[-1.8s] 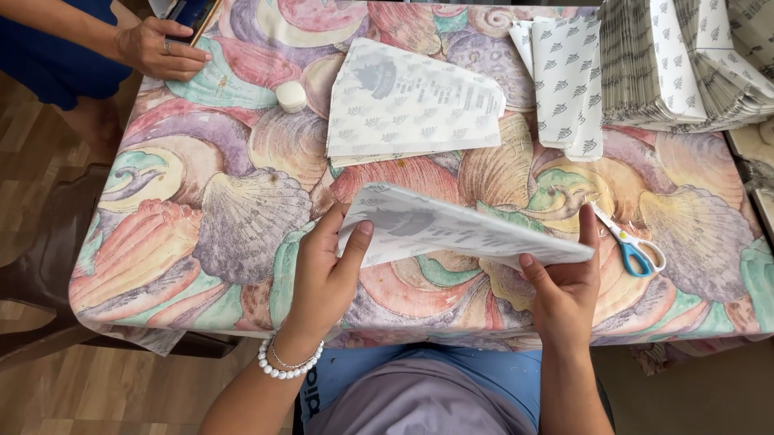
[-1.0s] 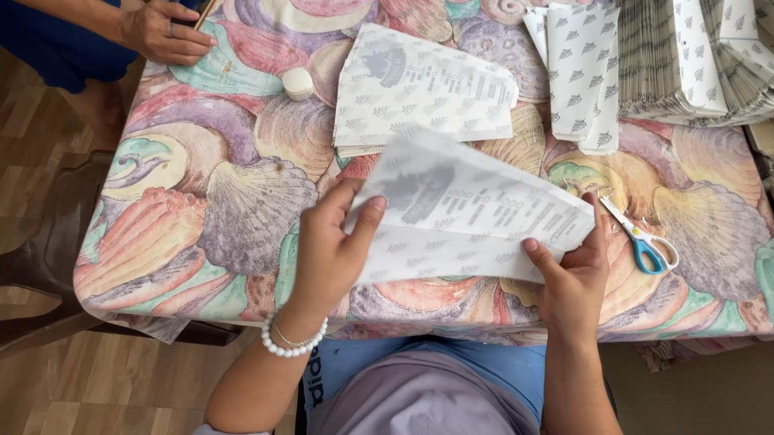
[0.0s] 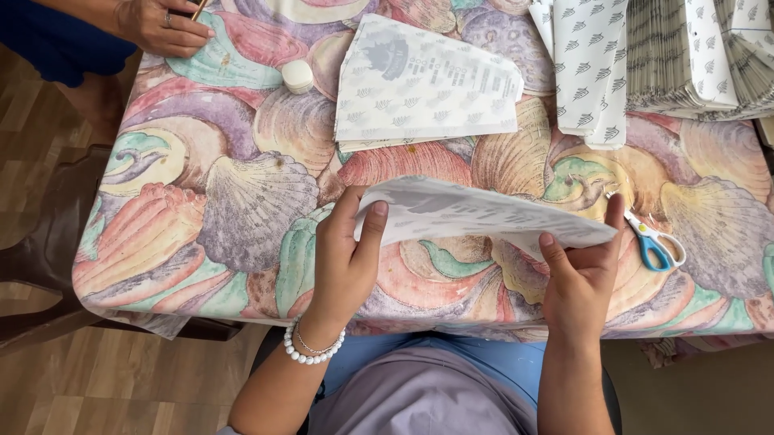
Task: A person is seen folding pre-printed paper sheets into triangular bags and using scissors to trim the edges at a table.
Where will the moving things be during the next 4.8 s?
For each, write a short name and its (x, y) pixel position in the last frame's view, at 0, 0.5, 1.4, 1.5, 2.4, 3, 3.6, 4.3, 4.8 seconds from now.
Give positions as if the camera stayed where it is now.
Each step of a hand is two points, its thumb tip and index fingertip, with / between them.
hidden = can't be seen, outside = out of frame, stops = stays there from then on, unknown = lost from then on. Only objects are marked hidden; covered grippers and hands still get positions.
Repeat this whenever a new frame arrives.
white printed paper sheets: (472, 217) (465, 202) (470, 206) (471, 206) (465, 208) (461, 207) (454, 270) (447, 273) (444, 271)
left hand: (383, 203)/(391, 188) (379, 208)/(380, 196) (380, 210)/(379, 199) (385, 213)/(381, 201) (388, 212)/(383, 212) (384, 211)/(384, 207) (369, 237)/(351, 189) (374, 199)/(380, 208) (371, 204)/(378, 211)
right hand: (548, 235)/(625, 197) (536, 238)/(593, 199) (535, 236)/(561, 223) (536, 235)/(564, 223) (532, 180)/(566, 144) (506, 172)/(510, 174) (443, 208)/(442, 211) (434, 206)/(433, 205) (442, 213)/(438, 215)

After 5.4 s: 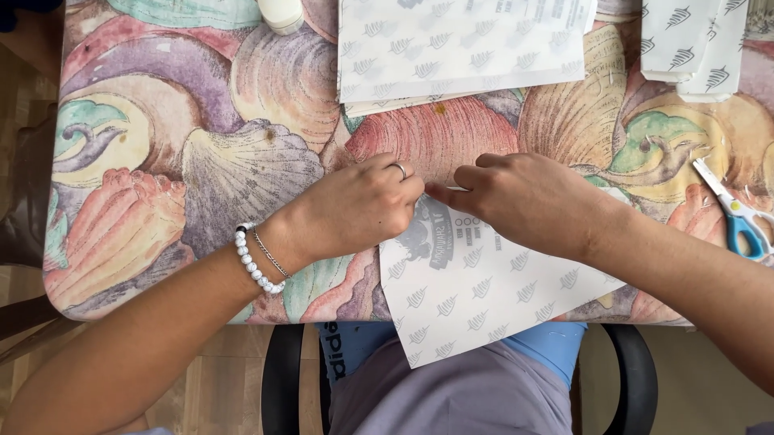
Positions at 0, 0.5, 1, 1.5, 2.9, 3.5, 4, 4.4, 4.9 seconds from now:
white printed paper sheets: (484, 266) (486, 267) (495, 264) (497, 267) (490, 268) (497, 266) stops
left hand: (395, 191)/(390, 208) (346, 171)/(352, 173) (414, 227)/(439, 186) (414, 226)/(458, 182) (423, 220)/(471, 191) (452, 222)/(486, 189) (488, 218)/(514, 190) (486, 221)/(527, 185) (491, 225)/(527, 182)
right hand: (481, 200)/(456, 201) (479, 197)/(450, 202) (540, 191)/(522, 192) (600, 200)/(561, 188) (582, 213)/(522, 184) (581, 206)/(556, 195) (603, 202)/(589, 203) (601, 204)/(602, 228) (596, 210)/(548, 187)

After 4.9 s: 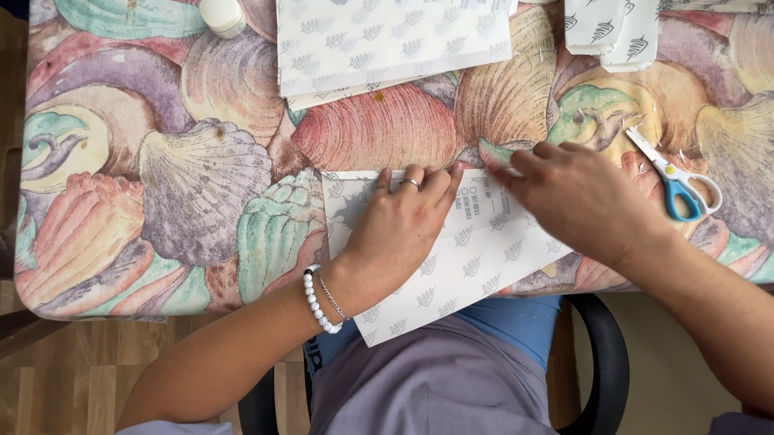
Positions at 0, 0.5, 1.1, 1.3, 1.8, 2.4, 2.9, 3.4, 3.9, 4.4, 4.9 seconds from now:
white printed paper sheets: (441, 245) (447, 245) (443, 248) (438, 244) (510, 156) (421, 171) (455, 214) (442, 217) (415, 209) (467, 211) (466, 192)
left hand: (432, 208)/(459, 164) (423, 209)/(465, 167) (429, 195)/(455, 172) (462, 200)/(460, 154) (439, 163)/(443, 147) (341, 322)/(265, 165) (355, 207)/(355, 158) (300, 200)/(316, 168) (268, 187)/(284, 183) (330, 215)/(336, 197) (320, 209)/(333, 198)
right hand: (534, 188)/(488, 169) (578, 178)/(529, 138) (605, 182)/(550, 167) (622, 190)/(586, 151) (592, 218)/(730, 122) (507, 217)/(533, 168) (520, 196)/(485, 149) (491, 196)/(449, 154) (515, 227)/(549, 77) (546, 186)/(564, 136) (538, 195)/(596, 105)

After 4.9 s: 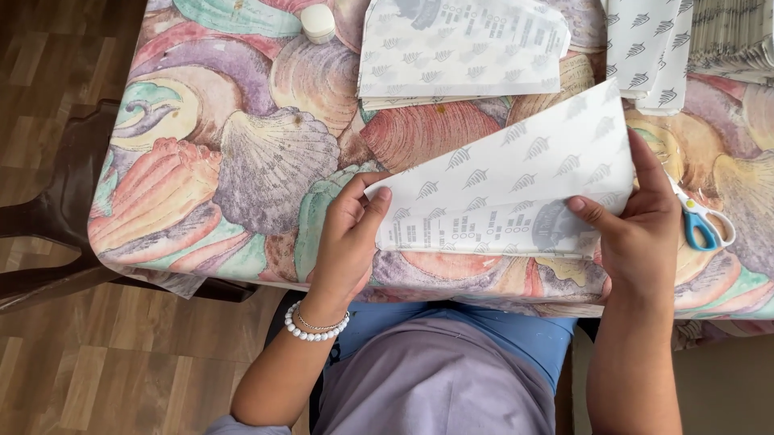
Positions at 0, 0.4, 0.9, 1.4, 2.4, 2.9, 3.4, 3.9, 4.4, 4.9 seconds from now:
white printed paper sheets: (514, 191) (532, 195) (508, 208) (527, 215) (509, 215) (518, 216) (514, 216) (515, 217) (503, 218) (512, 217)
left hand: (387, 188)/(396, 183) (392, 190)/(401, 176) (397, 208)/(411, 200) (408, 253)/(421, 247) (403, 254)/(418, 256) (422, 261)/(424, 256) (415, 262)/(414, 266) (417, 265)/(421, 261) (412, 267)/(424, 257) (401, 268)/(453, 254)
right hand: (574, 203)/(630, 132) (583, 207)/(619, 156) (432, 292)/(432, 262) (431, 287)/(431, 262) (498, 249)/(485, 242) (526, 252)/(513, 243) (564, 248)/(545, 243) (510, 260)/(497, 214) (526, 208)/(510, 191) (532, 250)/(518, 241)

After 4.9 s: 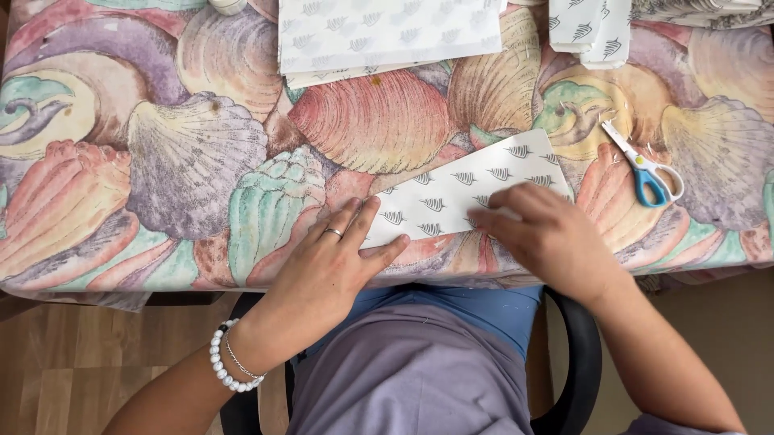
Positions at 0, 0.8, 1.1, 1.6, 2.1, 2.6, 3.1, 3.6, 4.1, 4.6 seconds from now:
white printed paper sheets: (462, 193) (459, 189) (461, 190) (475, 190) (463, 190) (466, 189) (456, 188) (473, 193) outside outside
left hand: (351, 260)/(405, 239) (374, 249)/(400, 241) (376, 244)/(412, 216) (378, 249)/(417, 208) (375, 248)/(404, 214) (386, 244)/(405, 221) (387, 244)/(403, 224) (403, 214)/(392, 189) (476, 45)/(464, 52) outside
right hand: (486, 226)/(471, 218) (533, 228)/(521, 216) (526, 228)/(524, 219) (417, 212)/(411, 170) (525, 174)/(549, 142) (531, 222)/(509, 215) (451, 199)/(441, 163) (552, 158)/(553, 128) (635, 127)/(711, 56) outside

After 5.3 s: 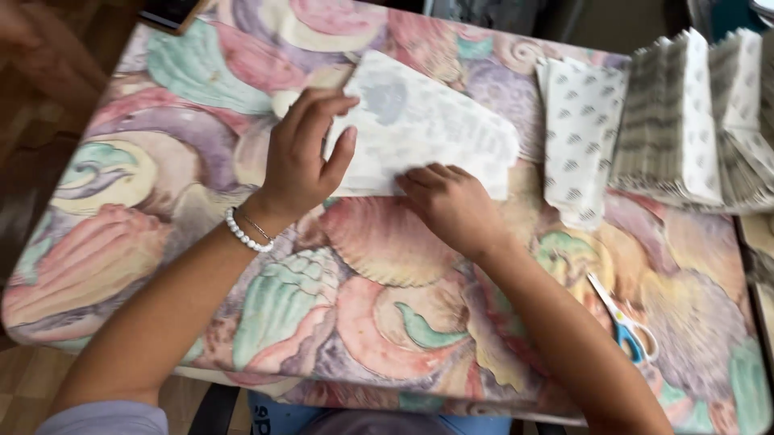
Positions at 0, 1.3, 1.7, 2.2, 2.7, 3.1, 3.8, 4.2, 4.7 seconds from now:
white printed paper sheets: (417, 130) (415, 132) (413, 132) (413, 124) (443, 131) (416, 283) (416, 300) (420, 283) (429, 276)
left hand: (351, 126)/(359, 97) (366, 185)/(364, 175) (367, 175)/(373, 172) (368, 165)/(370, 159) (302, 128)/(370, 158) (368, 252)/(380, 234) (332, 310)/(343, 288) (344, 297)/(351, 261) (339, 291)/(348, 261)
right hand: (402, 198)/(401, 186) (427, 164)/(441, 129) (422, 166)/(429, 133) (408, 176)/(412, 140) (487, 183)/(490, 166) (410, 399)/(416, 327) (518, 339)/(616, 289) (515, 319)/(612, 283) (512, 322)/(587, 280)

